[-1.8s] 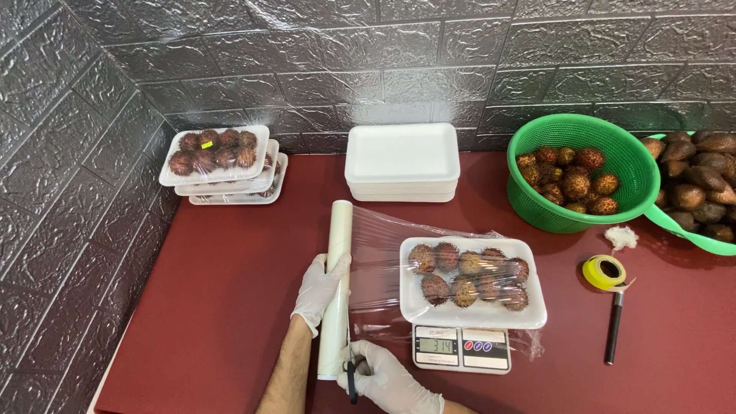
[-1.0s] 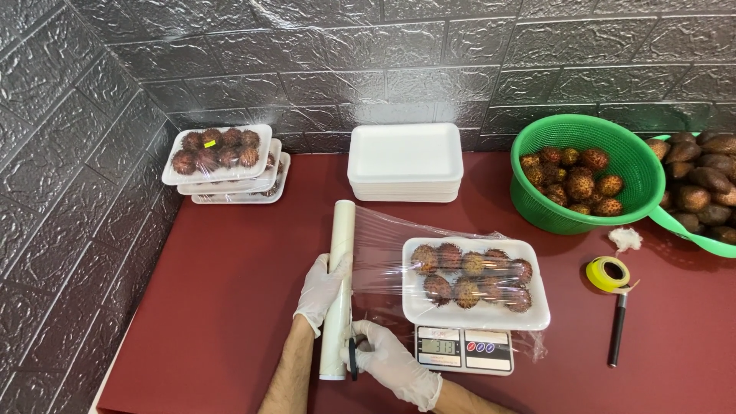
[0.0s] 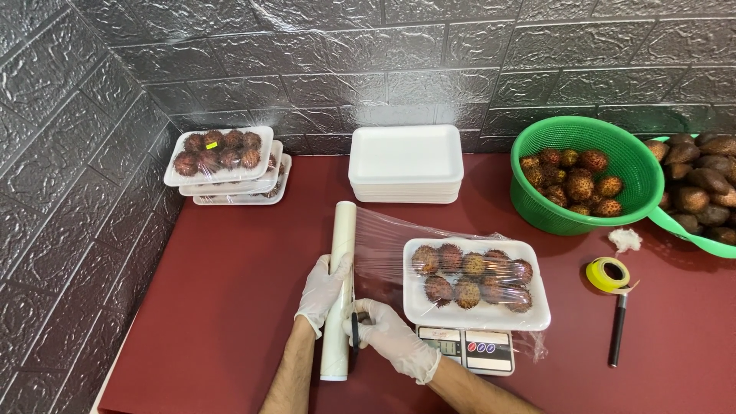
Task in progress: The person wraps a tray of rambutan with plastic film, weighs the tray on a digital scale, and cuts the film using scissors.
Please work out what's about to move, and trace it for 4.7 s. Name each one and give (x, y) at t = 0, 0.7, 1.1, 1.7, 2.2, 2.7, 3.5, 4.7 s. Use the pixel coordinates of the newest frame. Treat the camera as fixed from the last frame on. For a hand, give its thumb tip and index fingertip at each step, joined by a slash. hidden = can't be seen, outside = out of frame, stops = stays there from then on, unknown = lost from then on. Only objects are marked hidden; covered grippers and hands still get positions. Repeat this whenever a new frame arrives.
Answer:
black-handled scissors: (353, 313) (355, 292) (355, 278) (356, 274) (356, 274) (359, 270) (358, 252) (556, 262)
right hand: (345, 325)/(345, 319) (346, 302)/(345, 297) (340, 285)/(341, 284) (342, 281)/(342, 279) (342, 278)/(345, 277) (344, 275)/(346, 275) (348, 258)/(347, 257) (540, 288)/(550, 248)

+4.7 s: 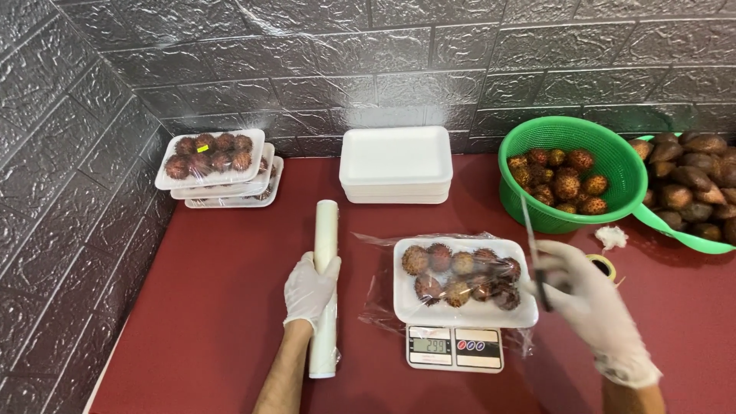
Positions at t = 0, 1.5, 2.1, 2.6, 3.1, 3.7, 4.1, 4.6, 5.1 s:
black-handled scissors: (536, 260) (664, 330) stops
left hand: (336, 259)/(324, 267) (381, 268)/(382, 253) (396, 269)/(399, 256) (399, 265)/(406, 258) (396, 263)/(404, 258) (402, 251)/(415, 255) (398, 249)/(412, 250) (399, 253)/(413, 254) (401, 259)/(409, 259)
right hand: (522, 285)/(533, 246) (546, 265)/(538, 260) (518, 267)/(514, 263) (515, 271)/(503, 269) (512, 270)/(499, 269) (511, 265)/(499, 262) stops

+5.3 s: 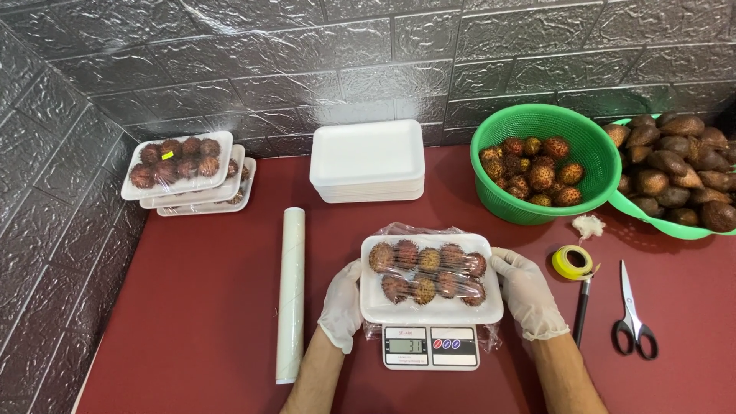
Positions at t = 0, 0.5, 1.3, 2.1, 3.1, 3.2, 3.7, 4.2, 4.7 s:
left hand: (359, 263)/(368, 260) (358, 272)/(370, 271) (367, 278)/(376, 272) (360, 253)/(368, 260) (357, 248)/(355, 240) (361, 251)/(354, 241) (350, 255)/(351, 242) (347, 254)/(349, 252) (339, 256)/(340, 246)
right hand: (489, 258)/(481, 253) (502, 264)/(490, 261) (491, 277)/(478, 270) (473, 320)/(469, 308) (514, 276)/(507, 289) (488, 245)/(485, 238) (454, 230)/(451, 220) (459, 231)/(455, 224) (465, 221)/(456, 217)

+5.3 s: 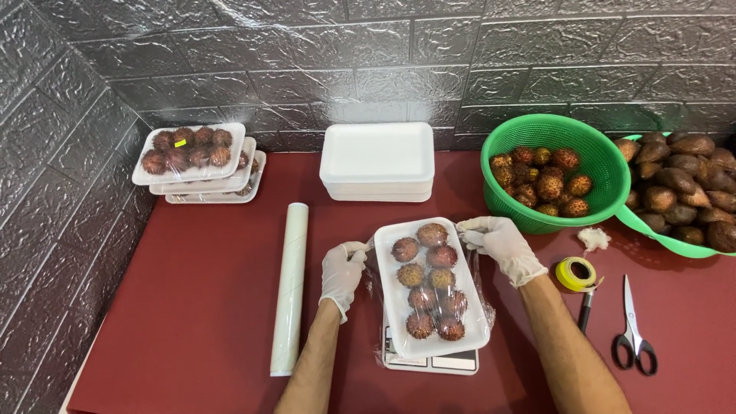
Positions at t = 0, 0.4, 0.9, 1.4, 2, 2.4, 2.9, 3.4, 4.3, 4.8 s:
white foam tray of rambutan with film: (430, 286) (431, 288) (431, 287) (430, 285) (430, 285) (430, 285) (427, 283) (427, 285) (435, 264) (426, 251)
left hand: (361, 254)/(367, 250) (361, 255)/(368, 253) (361, 259)/(366, 254) (375, 260)/(381, 251) (377, 248)/(391, 248) (374, 243)/(383, 242) (373, 248)/(377, 244) (374, 248)/(380, 242) (392, 203)/(392, 200) (366, 235)/(366, 233)
right hand: (462, 235)/(459, 225) (461, 239)/(459, 231) (458, 236)/(456, 230) (454, 241)/(448, 233) (459, 224)/(449, 234) (450, 225)/(451, 224) (442, 223)/(441, 223) (438, 225)/(436, 224) (504, 287)/(494, 281) (493, 226)/(487, 220)

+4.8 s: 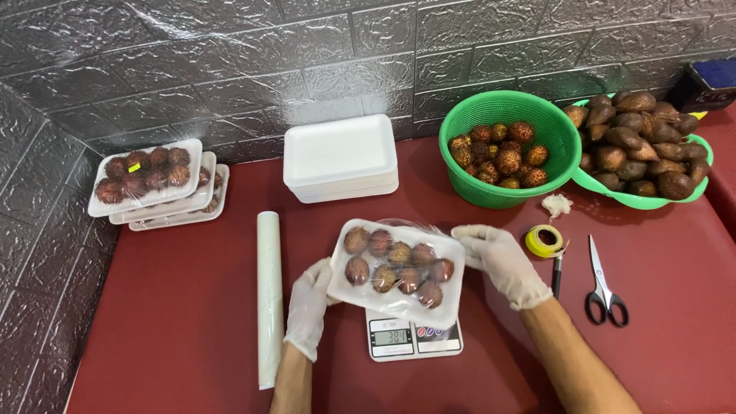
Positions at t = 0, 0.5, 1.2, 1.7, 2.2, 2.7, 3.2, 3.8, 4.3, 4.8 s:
left hand: (331, 264)/(333, 259) (336, 237)/(336, 231) (340, 246)/(347, 242) (339, 246)/(349, 240) (342, 242)/(356, 235) (330, 251)/(335, 239) (332, 258)/(332, 243) (347, 220)/(352, 217) (335, 211)/(355, 223) (330, 214)/(352, 229)
right hand: (459, 238)/(453, 230) (444, 243)/(449, 231) (450, 215)/(449, 221) (440, 217)/(446, 227) (435, 212)/(437, 219) (448, 232)/(445, 230) (448, 236)/(443, 233) (425, 203)/(417, 199) (404, 198)/(404, 208) (416, 188)/(416, 213)

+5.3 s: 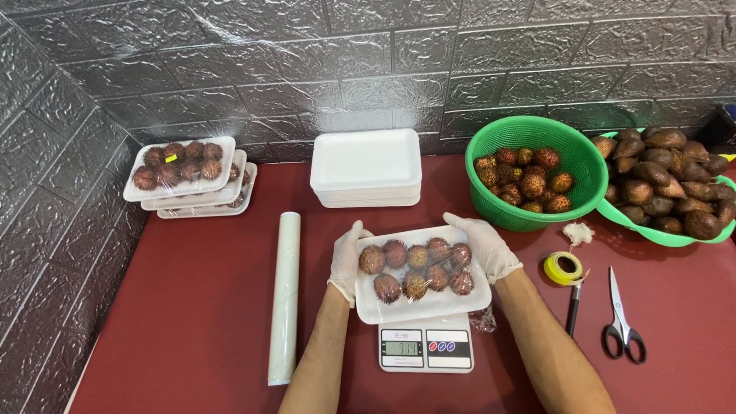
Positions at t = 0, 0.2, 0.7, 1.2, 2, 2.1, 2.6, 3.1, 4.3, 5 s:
white foam tray of rambutan with film: (420, 274) (419, 275) (420, 277) (419, 275) (418, 296) (418, 296) (417, 296) (415, 289) (413, 276) (414, 267)
left hand: (367, 224)/(381, 240) (368, 219)/(389, 241) (366, 224)/(385, 245) (361, 226)/(380, 237) (358, 315)/(372, 299) (356, 297)/(357, 280) (416, 298)/(394, 252) (411, 290)/(385, 248) (365, 240)/(352, 224) (367, 221)/(369, 210)
right hand: (437, 221)/(444, 231) (438, 215)/(438, 228) (438, 224)/(445, 237) (453, 217)/(454, 233) (491, 281)/(487, 263) (490, 272)/(493, 253) (467, 245)/(469, 240) (454, 217)/(455, 227) (457, 207)/(463, 210) (442, 195)/(450, 222)

